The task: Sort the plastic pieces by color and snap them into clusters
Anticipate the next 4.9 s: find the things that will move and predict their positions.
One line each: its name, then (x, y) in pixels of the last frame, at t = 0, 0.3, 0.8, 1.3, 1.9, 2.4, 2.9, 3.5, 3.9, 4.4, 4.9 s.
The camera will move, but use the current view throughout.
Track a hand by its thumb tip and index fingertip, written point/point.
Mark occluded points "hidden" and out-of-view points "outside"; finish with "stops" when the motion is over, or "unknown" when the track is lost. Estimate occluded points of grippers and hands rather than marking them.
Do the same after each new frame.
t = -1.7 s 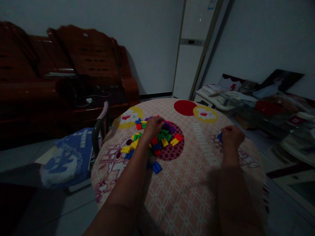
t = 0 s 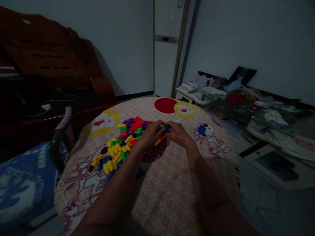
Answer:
blue plastic block: (166, 129) (195, 119) (206, 131) (205, 131) (202, 133) (202, 133) hidden hidden hidden hidden hidden
blue plastic block: hidden hidden hidden hidden (142, 151) (142, 148) (195, 123) (206, 130) hidden hidden hidden
left hand: (165, 130)/(167, 127) (161, 127)/(162, 122) (135, 119)/(134, 116) (102, 113)/(102, 111) (47, 106)/(45, 105) (48, 107)/(47, 104) (65, 108)/(61, 101) (71, 106)/(70, 100) (40, 102)/(38, 99) outside outside
right hand: (165, 133)/(163, 129) (192, 123)/(192, 117) (206, 132)/(207, 129) (191, 120)/(190, 116) (127, 172)/(122, 167) (145, 150)/(142, 150) (197, 123)/(196, 124) (212, 128)/(213, 129) (182, 120)/(182, 121) (109, 171)/(109, 173) (111, 160)/(110, 158)

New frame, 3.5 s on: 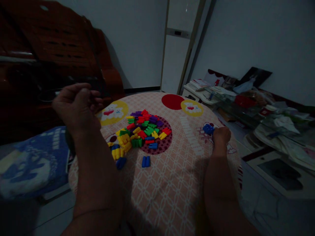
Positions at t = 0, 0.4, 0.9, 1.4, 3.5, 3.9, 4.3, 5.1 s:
blue plastic block: (154, 146) (154, 146) (154, 146) (154, 146) (154, 146) (154, 146) (151, 147) (202, 134)
left hand: (89, 93)/(89, 86) (64, 86)/(63, 83) outside outside (55, 84)/(52, 74) (49, 84)/(44, 76) (50, 84)/(46, 74) (147, 124)/(147, 120)
right hand: (218, 129)/(219, 130) (190, 117)/(189, 118) (118, 158)/(117, 160) (119, 148)/(118, 146) (221, 126)/(221, 127) (160, 140)/(162, 145) (153, 150)/(152, 146) (201, 130)/(202, 133)

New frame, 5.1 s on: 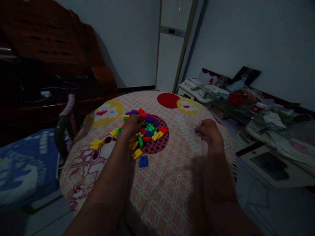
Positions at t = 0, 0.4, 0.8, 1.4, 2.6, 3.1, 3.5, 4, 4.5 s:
blue plastic block: (197, 131) (205, 126) (204, 127) hidden hidden hidden hidden hidden hidden
blue plastic block: (143, 161) (143, 161) (143, 161) (141, 161) hidden (209, 133) (209, 133) hidden hidden
left hand: (143, 124)/(143, 119) (140, 124)/(140, 120) (133, 121)/(132, 117) (114, 115)/(114, 110) (137, 124)/(137, 122) (136, 124)/(137, 122) (129, 118)/(130, 116) (107, 102)/(109, 100) (108, 101)/(108, 98)
right hand: (197, 128)/(198, 130) (205, 129)/(205, 129) (205, 127)/(204, 125) (141, 168)/(137, 163) unknown

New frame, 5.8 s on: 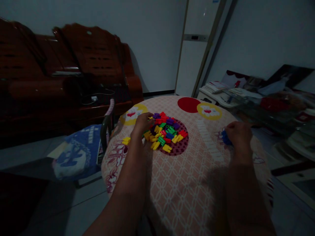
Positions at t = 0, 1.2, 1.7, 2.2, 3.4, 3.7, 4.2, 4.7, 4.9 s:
blue plastic block: hidden (180, 151) (186, 142) (212, 127) (223, 133) (223, 133) hidden hidden hidden
left hand: (154, 120)/(154, 116) (152, 123)/(153, 120) (161, 121)/(161, 115) (161, 130)/(165, 126) (151, 117)/(151, 116) (151, 117)/(151, 116) (152, 117)/(152, 116) (150, 117)/(151, 116) (147, 117)/(149, 116)

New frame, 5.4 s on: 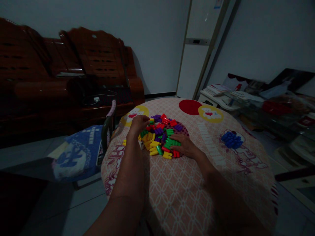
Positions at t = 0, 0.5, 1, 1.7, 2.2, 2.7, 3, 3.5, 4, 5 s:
yellow plastic block: hidden hidden (175, 133) (195, 130) (193, 131) (198, 126) stops
yellow plastic block: hidden hidden hidden hidden hidden hidden hidden (181, 128) (195, 129) (196, 128)
left hand: (148, 123)/(150, 121) (150, 121)/(151, 120) (160, 121)/(161, 119) (181, 133)/(182, 129) (179, 134)/(181, 129) (179, 134)/(180, 129) (178, 133)/(179, 129) (180, 127)/(178, 127) (171, 122)/(172, 121) (151, 136)/(154, 133)
right hand: (171, 148)/(169, 139) (154, 155)/(149, 154) (175, 136)/(175, 132) (196, 132)/(196, 134) (194, 132)/(194, 131) (199, 128)/(199, 129) (199, 130)/(200, 129) (183, 130)/(182, 131) (196, 128)/(196, 129) (197, 126)/(197, 128)

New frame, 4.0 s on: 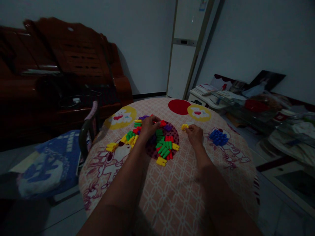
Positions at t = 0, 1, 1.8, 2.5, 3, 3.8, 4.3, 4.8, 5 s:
yellow plastic block: hidden hidden (177, 125) (190, 128) stops
yellow plastic block: hidden hidden hidden hidden hidden (138, 123) (168, 123) (196, 122) (194, 126)
left hand: (159, 123)/(160, 122) (138, 139)/(142, 135) (169, 127)/(170, 125) (144, 118)/(144, 117) (128, 127)/(127, 127) (139, 124)/(139, 120) (170, 126)/(170, 127) (161, 120)/(163, 117) (146, 117)/(147, 115)
right hand: (185, 128)/(185, 129) (186, 126)/(186, 128) (180, 125)/(180, 129) (193, 124)/(192, 130) (196, 125)/(193, 128) (190, 124)/(189, 125) (168, 132)/(171, 135) (193, 125)/(196, 123) (193, 129)/(195, 126)

